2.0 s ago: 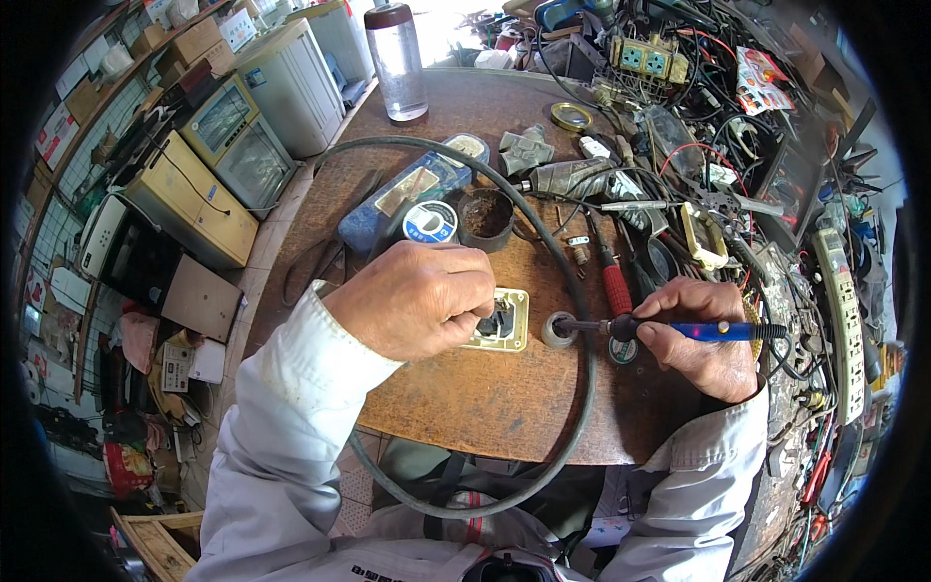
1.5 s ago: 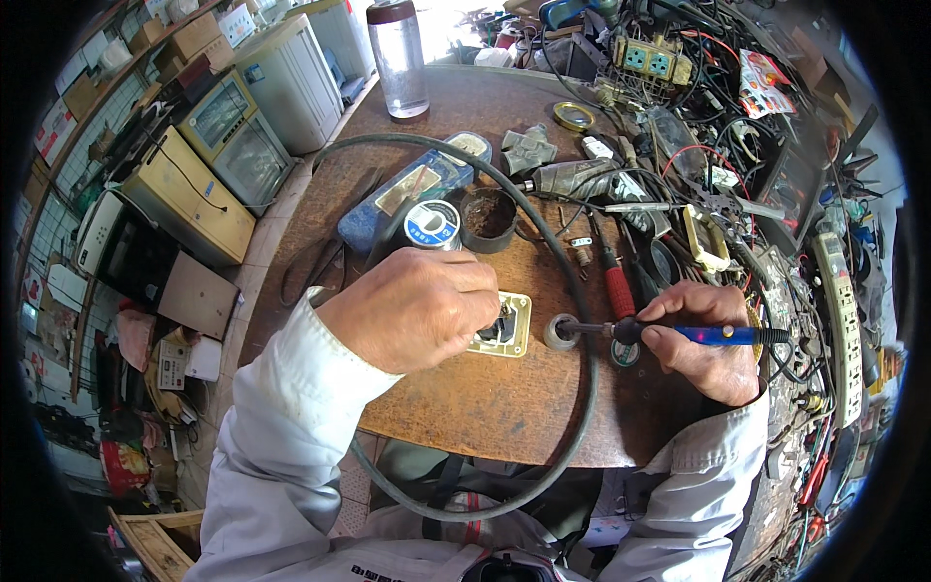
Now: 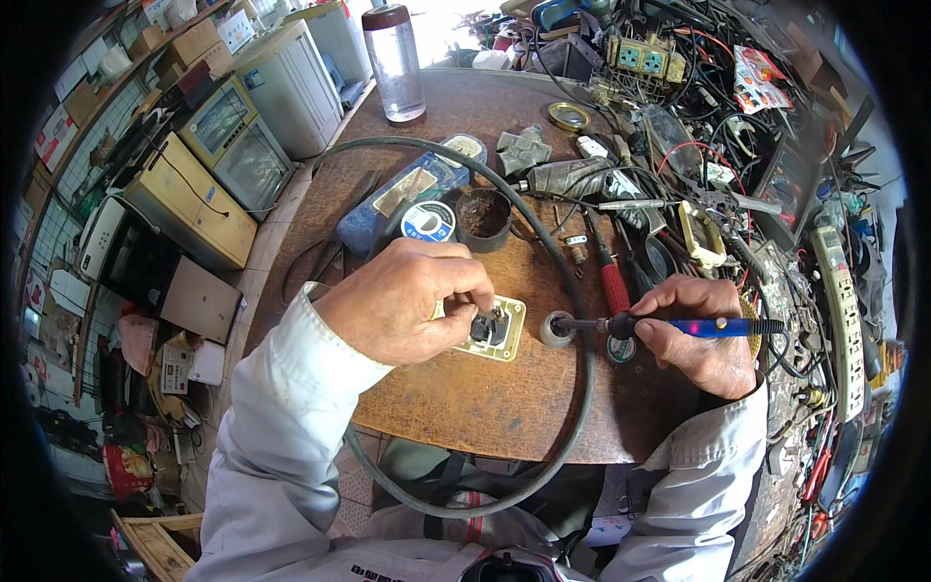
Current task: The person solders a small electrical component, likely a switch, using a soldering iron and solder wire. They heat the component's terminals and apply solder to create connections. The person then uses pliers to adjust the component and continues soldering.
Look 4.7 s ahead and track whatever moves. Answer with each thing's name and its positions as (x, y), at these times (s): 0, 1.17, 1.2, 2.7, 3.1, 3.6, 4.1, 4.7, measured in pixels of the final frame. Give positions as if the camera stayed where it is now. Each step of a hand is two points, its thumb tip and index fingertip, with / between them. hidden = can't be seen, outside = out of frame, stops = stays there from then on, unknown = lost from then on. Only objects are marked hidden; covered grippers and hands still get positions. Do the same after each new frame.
left hand: (469, 310)/(479, 303) (467, 309)/(476, 302) (467, 309)/(476, 303) (436, 215)/(442, 195) (445, 282)/(463, 263) (448, 301)/(460, 291) (448, 325)/(456, 302) (457, 329)/(459, 307)

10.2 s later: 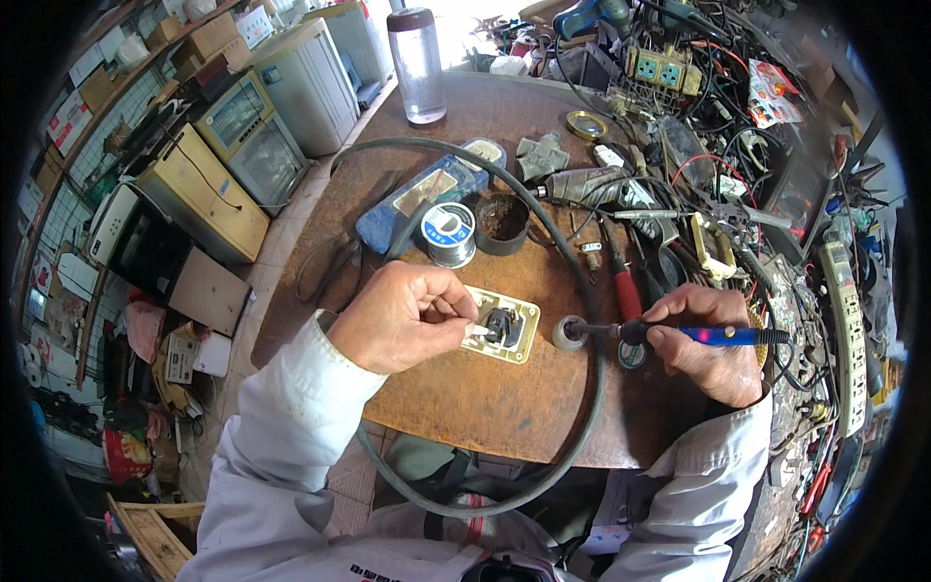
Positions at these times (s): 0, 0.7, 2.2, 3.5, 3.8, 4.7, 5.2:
short piece of solder wire: hidden hidden hidden hidden (458, 275) (470, 288) (487, 296)
left hand: (468, 331)/(470, 319) (480, 211)/(481, 206) (394, 285)/(400, 273) (436, 248)/(438, 244) (442, 268)/(447, 261) (459, 285)/(454, 278) (473, 298)/(471, 293)

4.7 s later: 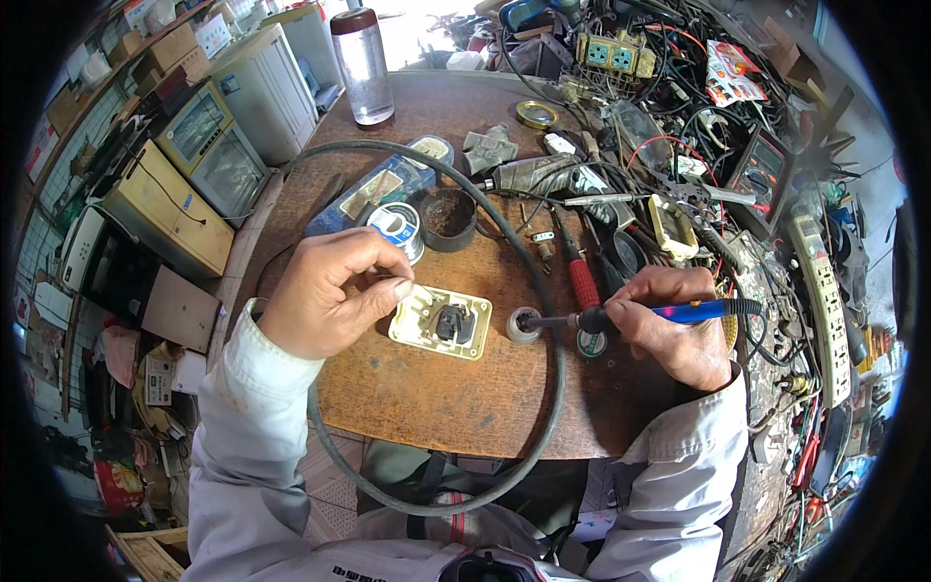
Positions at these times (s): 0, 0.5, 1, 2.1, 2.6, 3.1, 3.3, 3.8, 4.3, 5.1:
blue soldering iron: (636, 316) (635, 316) (638, 313) (633, 309) (649, 305) (605, 366) (602, 371) (592, 374) stops
short piece of solder wire: (419, 288) (438, 294) (452, 300) (448, 295) (452, 300) (453, 295) (453, 297) (455, 299) stops
left hand: (408, 286)/(402, 279) (425, 298)/(421, 293) (442, 301)/(436, 293) (434, 300)/(425, 292) (439, 300)/(430, 293) (441, 294)/(431, 289) (441, 294)/(432, 288) (443, 295)/(432, 290) stops
right hand: (611, 310)/(612, 317) (610, 316)/(612, 315) (617, 305)/(620, 312) (616, 304)/(614, 311) (638, 291)/(636, 300) (621, 367)/(601, 355) (608, 375)/(595, 360) (590, 378)/(582, 355) stops

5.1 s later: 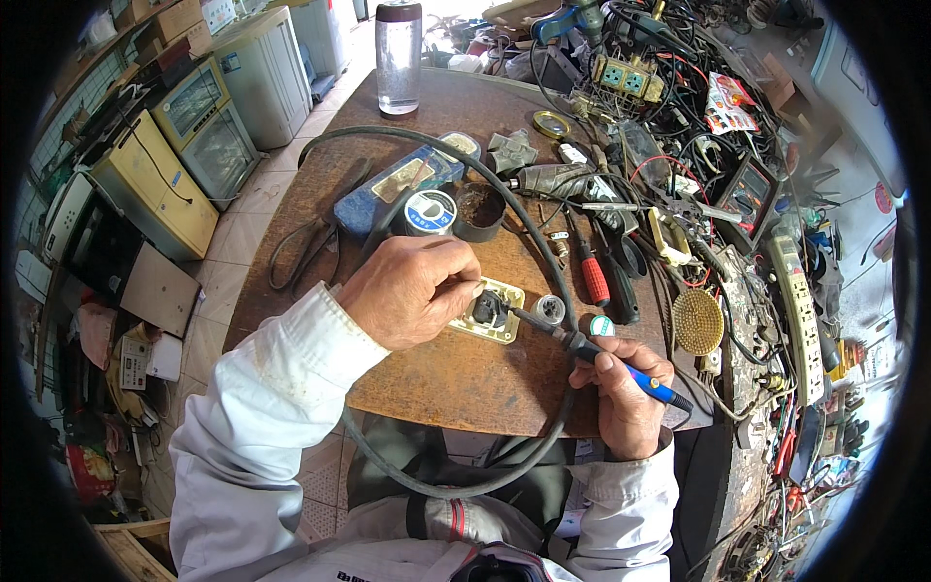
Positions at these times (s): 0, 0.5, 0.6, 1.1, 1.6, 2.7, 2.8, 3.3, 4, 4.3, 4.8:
blue soldering iron: (601, 356) (602, 355) (602, 348) (604, 343) (605, 337) stops
right hand: (600, 360)/(592, 343) (604, 354)/(594, 342) (610, 348)/(596, 338) (615, 336)/(600, 332) (619, 327)/(600, 330) stops

